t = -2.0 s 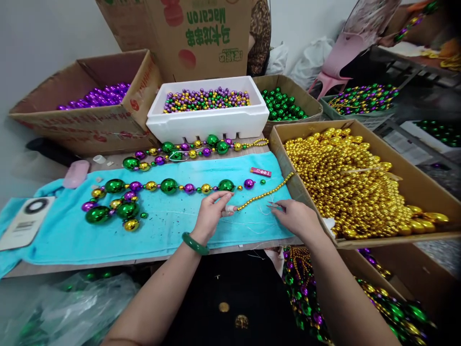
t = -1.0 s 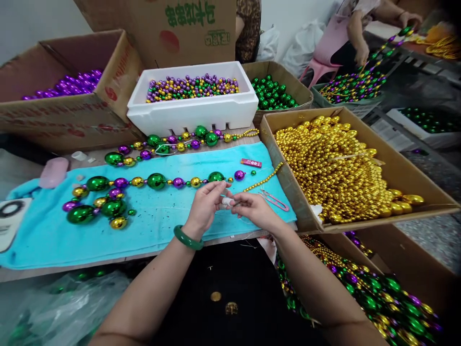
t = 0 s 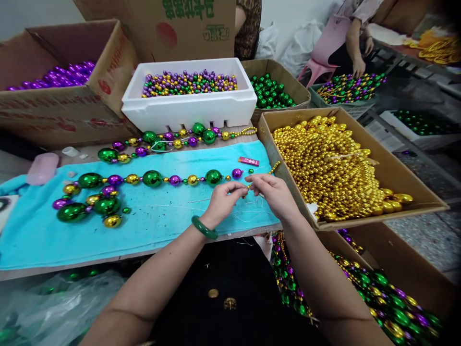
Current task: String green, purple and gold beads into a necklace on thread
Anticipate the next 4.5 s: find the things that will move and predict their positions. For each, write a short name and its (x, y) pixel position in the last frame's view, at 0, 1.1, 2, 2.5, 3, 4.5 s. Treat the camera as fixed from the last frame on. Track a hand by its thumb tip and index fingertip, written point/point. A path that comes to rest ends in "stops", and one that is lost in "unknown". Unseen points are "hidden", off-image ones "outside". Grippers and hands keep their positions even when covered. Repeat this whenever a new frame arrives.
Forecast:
strand of small gold beads: (269, 174) (256, 180) (257, 181) (257, 181) (257, 182) (261, 185)
left hand: (247, 189)/(248, 191) (235, 184)/(236, 185) (237, 186)/(237, 186) (237, 187)/(238, 187) (237, 188)/(238, 188) (269, 226)/(278, 227)
right hand: (253, 179)/(248, 182) (261, 201)/(261, 204) (286, 232)/(285, 237) (258, 234)/(256, 233) (262, 244)/(263, 246) (266, 177)/(267, 179)

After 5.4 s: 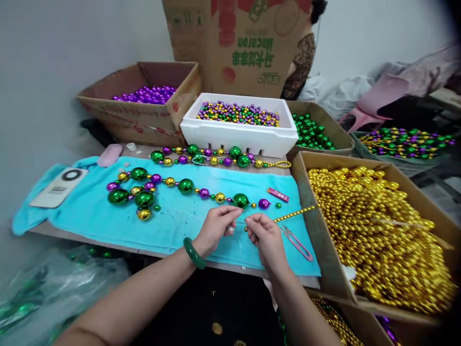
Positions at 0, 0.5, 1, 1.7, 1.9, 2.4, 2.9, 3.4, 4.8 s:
strand of small gold beads: (284, 218) (274, 222) (276, 221) (287, 222) (286, 222) (253, 228) (285, 222) (290, 222) (283, 222)
left hand: (243, 211)/(243, 212) (233, 214)/(236, 214) (238, 216)/(240, 217) (245, 231)/(244, 236) (247, 232)/(246, 238) (248, 227)/(249, 226) (250, 219)/(252, 222) (254, 226)/(253, 230) (248, 215)/(247, 220)
right hand: (247, 219)/(249, 225) (234, 218)/(237, 225) (236, 223)/(239, 229) (244, 226)/(242, 223) (245, 226)/(245, 230) (263, 216)/(263, 222) (254, 225)/(247, 226) (252, 222)/(252, 225) (251, 222)/(248, 220)

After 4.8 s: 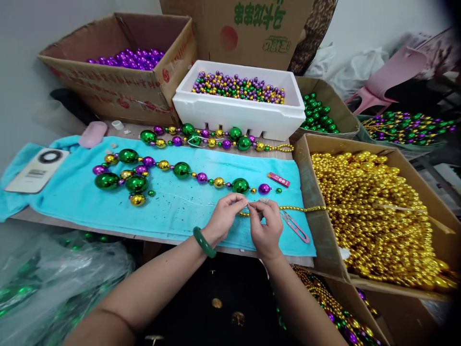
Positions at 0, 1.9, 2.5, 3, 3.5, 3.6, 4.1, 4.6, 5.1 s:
strand of small gold beads: (287, 208) (297, 122) (205, 226) (199, 221) (196, 243) (191, 241) (190, 239) (192, 240) (194, 245)
left hand: (250, 201)/(248, 205) (158, 84)/(150, 85) (140, 188)/(138, 189) (134, 220)/(140, 218) (125, 238)/(130, 242) (127, 239)/(130, 242) (134, 229)/(138, 226) (133, 232)/(138, 233) (128, 235)/(133, 237)

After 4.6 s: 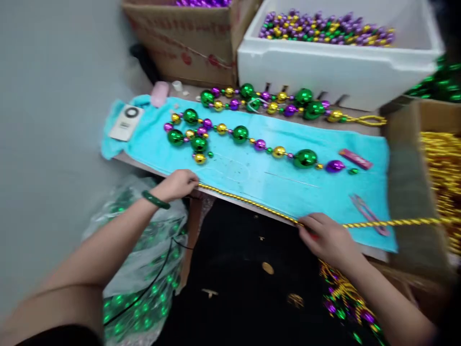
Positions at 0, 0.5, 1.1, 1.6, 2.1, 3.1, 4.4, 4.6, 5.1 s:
pink thread snips: (370, 215) (370, 215) (370, 215) (370, 215) (370, 215) (370, 215) (352, 200) (344, 203) (339, 201)
strand of small gold beads: (246, 201) (248, 206) (240, 203) (247, 205) (246, 207) (297, 178) (272, 164) stops
left hand: (194, 182)/(196, 185) (191, 184)/(193, 188) (195, 183)/(193, 184) (194, 183)/(194, 186) (192, 183)/(194, 186) (324, 176)/(312, 181) (332, 175)/(330, 182) (332, 174)/(334, 179) (328, 180)/(327, 190)
right hand: (299, 226)/(295, 224) (298, 223)/(298, 224) (302, 221)/(302, 225) (299, 221)/(302, 228) (300, 216)/(304, 224) unknown

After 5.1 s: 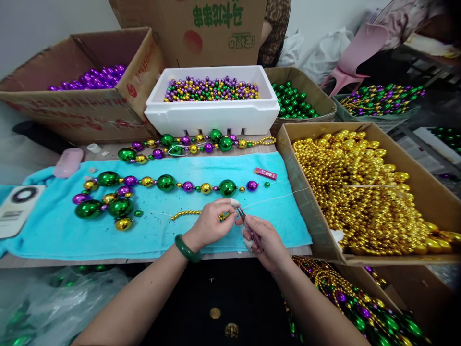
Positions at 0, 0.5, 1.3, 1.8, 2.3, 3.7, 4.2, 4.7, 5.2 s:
pink thread snips: (250, 228) (255, 229) (281, 226) stops
strand of small gold beads: (189, 212) (190, 213) (204, 213) (203, 214) (195, 215) stops
necklace of large green, purple and gold beads: (147, 182) (147, 182) (147, 182) (147, 182) (154, 186) (162, 185) (166, 182) (174, 173) (154, 177)
left hand: (235, 213)/(239, 221) (241, 213)/(245, 221) (240, 234)/(252, 234) (247, 243)/(261, 243) (171, 167)/(179, 173) (203, 188)/(208, 192) (210, 185)/(211, 188) (206, 180)/(207, 182) (190, 175)/(194, 178)
right hand: (247, 214)/(239, 224) (251, 217)/(246, 227) (277, 188)/(268, 183) unknown

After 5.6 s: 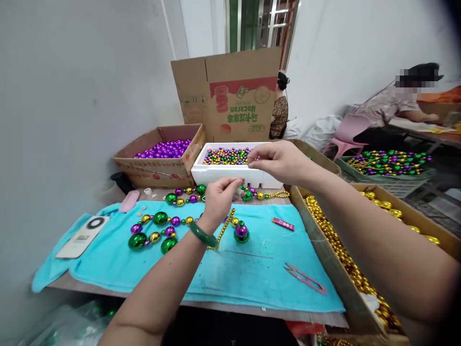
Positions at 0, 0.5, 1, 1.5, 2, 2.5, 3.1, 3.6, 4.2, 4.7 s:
pink thread snips: (305, 279) (305, 279) (305, 279) (305, 279) (298, 274) (271, 212) (276, 223) (268, 236) stops
strand of small gold beads: (223, 231) (236, 241) (241, 240) (237, 243) (237, 241) (240, 244) (245, 244) (246, 246) stops
left hand: (243, 180)/(246, 182) (247, 191)/(250, 192) (253, 194)/(256, 195) (247, 202)/(247, 204) (250, 202)/(249, 205) (259, 211)/(258, 216) (254, 209)/(254, 211) (259, 215)/(258, 220) (260, 218)/(257, 224) (257, 221)/(258, 228)
right hand: (248, 164)/(250, 168) (256, 172)/(258, 176) (255, 175)/(256, 178) (289, 218)/(292, 213) (303, 282)/(307, 279) (261, 215)/(263, 212) (273, 210)/(266, 217) (263, 221)/(257, 228) (262, 222)/(259, 230) (263, 222)/(260, 231)

